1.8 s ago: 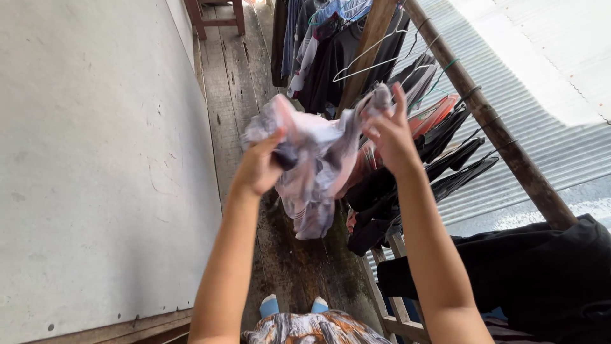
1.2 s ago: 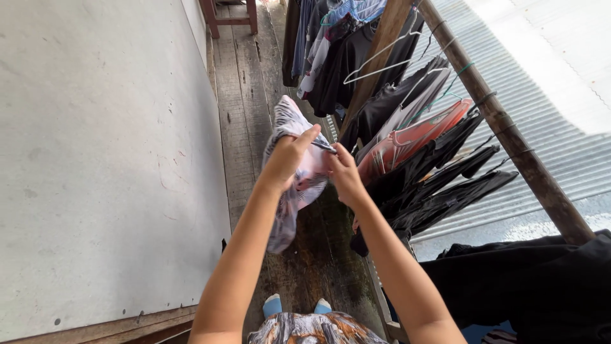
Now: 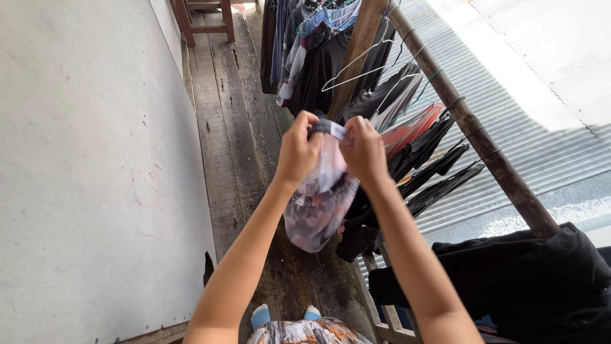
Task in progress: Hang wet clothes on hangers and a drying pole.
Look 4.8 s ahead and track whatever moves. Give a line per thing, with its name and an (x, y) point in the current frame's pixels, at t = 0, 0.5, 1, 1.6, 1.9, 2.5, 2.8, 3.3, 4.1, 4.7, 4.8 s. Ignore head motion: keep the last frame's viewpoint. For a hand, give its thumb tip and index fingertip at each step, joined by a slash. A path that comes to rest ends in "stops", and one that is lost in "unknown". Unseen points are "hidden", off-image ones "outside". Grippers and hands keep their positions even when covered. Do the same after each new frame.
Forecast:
pink and grey patterned shorts: (320, 189) (293, 181) (294, 177) (284, 136) (279, 100) (274, 97) (274, 102) (269, 127) (259, 189) (267, 186) (269, 185)
white wire hanger: (363, 63) (363, 63) (363, 63) (363, 63) (363, 63) (345, 67) (343, 60) (336, 78) (312, 84) (283, 118) (277, 117)
left hand: (321, 132)/(318, 128) (244, 128)/(243, 121) (241, 122)/(248, 104) (260, 101)/(264, 83) (272, 85)/(279, 74) (270, 85)/(277, 73) (271, 88)/(279, 77) (278, 97)/(277, 84) (250, 134)/(252, 126) (211, 160)/(214, 150) (205, 159)/(210, 148)
right hand: (341, 146)/(345, 135) (355, 138)/(352, 129) (335, 161)/(338, 155) (314, 105)/(317, 99) (318, 92)/(331, 90) (323, 82)/(324, 81) (325, 74)/(326, 75) (283, 95)/(286, 94) (272, 193)/(269, 187) (318, 146)/(328, 143) (328, 152)/(335, 137)

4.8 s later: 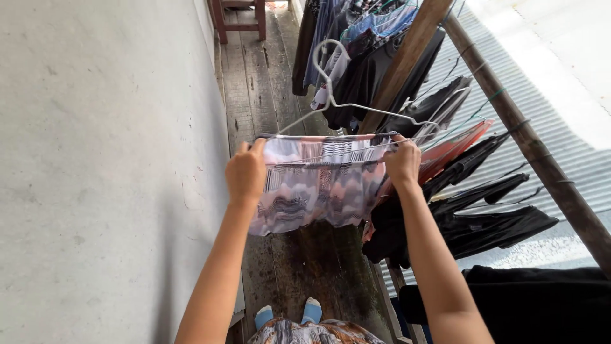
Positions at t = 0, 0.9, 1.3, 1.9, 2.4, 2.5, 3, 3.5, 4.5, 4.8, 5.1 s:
pink and grey patterned shorts: (320, 183) (310, 196) (316, 200) (311, 202) (300, 163) (303, 152) (345, 105) (381, 100) (400, 95) (386, 95) (386, 95)
white wire hanger: (336, 113) (343, 131) (342, 142) (328, 127) (315, 92) (321, 84) (363, 59) (401, 60) (422, 66) (428, 61) (428, 61)
light grey top on white hanger: (441, 117) (441, 117) (441, 117) (441, 117) (441, 117) (441, 117) (441, 117) (426, 122) (402, 132) (397, 135) (389, 139)
dark grey garment on hanger: (418, 115) (418, 115) (418, 115) (418, 115) (418, 115) (418, 115) (418, 115) (418, 115) (418, 115) (402, 122) (394, 119)
left hand: (259, 153)/(264, 142) (264, 144)/(259, 137) (269, 136)/(268, 139) (266, 154)/(260, 162) (257, 108)/(253, 111) (263, 95)/(258, 97) (318, 72)/(313, 79) (363, 70)/(361, 74) (385, 86)/(381, 73) (393, 121)/(393, 106) (372, 107)/(376, 103)
right hand: (382, 152)/(390, 137) (354, 142)/(358, 135) (354, 147)/(354, 145) (366, 146)/(384, 111) (354, 137)/(358, 127) (347, 138)/(357, 125) (376, 99)/(372, 96) (414, 73)/(429, 82) (406, 97)/(412, 95) (423, 105)/(433, 107) (405, 110)/(403, 114)

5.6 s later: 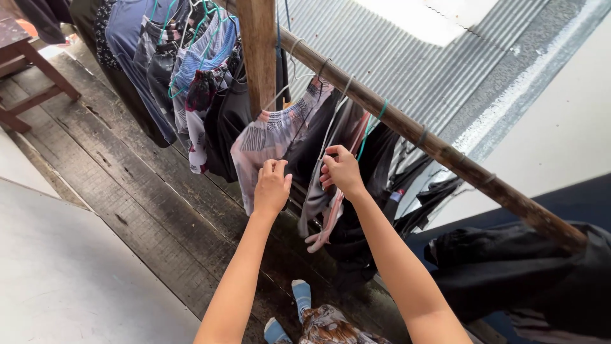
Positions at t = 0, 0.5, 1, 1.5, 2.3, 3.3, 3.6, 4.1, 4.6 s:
black trousers: (516, 269) (516, 269) (516, 269) (516, 269) (516, 269) (516, 269) (516, 269) (556, 255) outside
black T-shirt on hanger: (425, 205) (425, 205) (425, 205) (426, 211) (436, 223) (566, 306) stops
black top on hanger: (406, 182) (406, 182) (406, 182) (400, 199) (416, 211) (492, 228) stops
coral pink top on green hanger: (339, 196) (351, 160) (360, 166) (384, 190) stops
light grey top on white hanger: (325, 177) (351, 137) stops
dark grey garment on hanger: (305, 153) (322, 149) stops
left hand: (290, 175)/(285, 161) (350, 188)/(346, 173) (348, 192)/(346, 177) (398, 211)/(388, 204) (405, 213)/(399, 214) (479, 268)/(472, 249) (586, 275)/(570, 236) outside/(596, 225) outside
right hand: (324, 155)/(325, 151) (380, 187)/(395, 170) (398, 195)/(396, 183) (433, 201)/(438, 190) (450, 206)/(449, 200) (542, 276)/(539, 265) outside outside outside

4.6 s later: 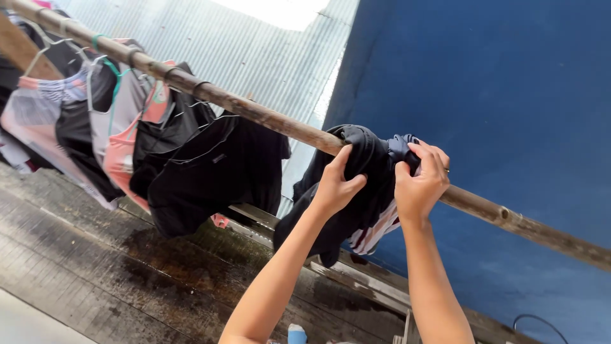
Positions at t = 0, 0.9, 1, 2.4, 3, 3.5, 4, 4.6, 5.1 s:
white and maroon striped garment: (377, 227) (388, 188) (388, 184) (325, 157) (290, 217) (382, 275) outside outside hidden
navy blue garment: (399, 158) (377, 150) stops
black trousers: (339, 186) (333, 177) (329, 177) (292, 156) stops
left hand: (364, 174)/(354, 143) (350, 179)/(325, 142) (357, 181)/(339, 144) (311, 156)/(312, 134) (290, 192)/(300, 170) (389, 266)/(388, 238) outside/(500, 329) outside/(479, 342) (375, 277)/(386, 266)
right hand: (407, 162)/(410, 147) (386, 184)/(409, 177) (383, 176)/(403, 171) (343, 179)/(385, 139) (306, 237)/(321, 188) (384, 313)/(430, 276) outside outside (415, 319)/(421, 301)

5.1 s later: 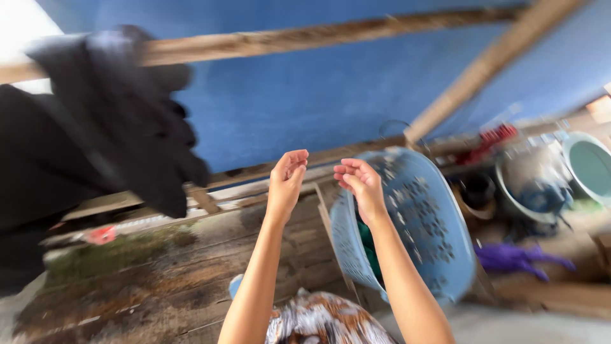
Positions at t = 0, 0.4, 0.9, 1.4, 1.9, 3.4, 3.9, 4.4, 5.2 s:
navy blue garment: (124, 62) (124, 62) (154, 91) (293, 114) (418, 167) hidden hidden hidden hidden
black trousers: (119, 129) (119, 129) (119, 129) (119, 129) (119, 129) (119, 129) (173, 126) (74, 113) (142, 135)
left hand: (304, 165)/(307, 153) (214, 148)/(214, 135) (205, 130)/(190, 96) (271, 118)/(262, 105) (382, 166)/(390, 156) (252, 152)/(252, 139) (210, 157)/(198, 128) (201, 148)/(140, 115) (168, 98)/(160, 88)
right hand: (346, 175)/(343, 161) (263, 135)/(258, 119) (236, 107)/(236, 80) (373, 106)/(346, 88) (400, 177)/(410, 161) (288, 149)/(282, 136) (182, 123)/(204, 101) (189, 100)/(196, 53) (247, 134)/(222, 111)

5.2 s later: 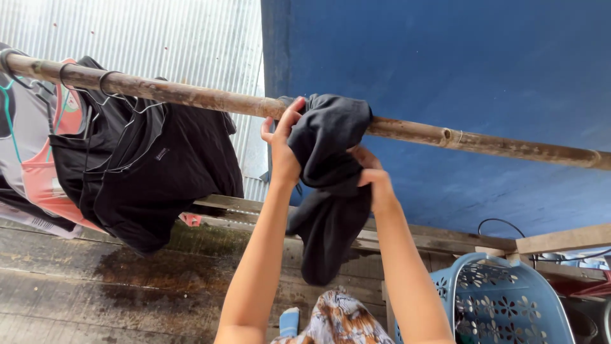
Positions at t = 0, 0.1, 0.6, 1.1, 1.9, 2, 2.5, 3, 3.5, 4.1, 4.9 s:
black trousers: (329, 172) (332, 171) (331, 148) (343, 144) (349, 180) (356, 185) (389, 232) (474, 242) outside (478, 301) (478, 301)
left hand: (308, 126)/(306, 116) (309, 122)/(306, 114) (310, 165)/(317, 143) (312, 191)/(297, 126) (333, 200)/(334, 169) (339, 211)/(346, 187) (379, 223)/(380, 198) (448, 295)/(466, 226) (600, 306)/outside (463, 278)/(468, 253) (437, 261)/(436, 251)
right hand: (363, 178)/(345, 149) (355, 184)/(359, 150) (353, 144)/(346, 119) (385, 161)/(379, 130) (379, 226)/(370, 196) (389, 231)/(387, 182) (412, 234)/(407, 210) (507, 265)/(515, 244) outside (484, 337)/(502, 310) (460, 284)/(460, 260)

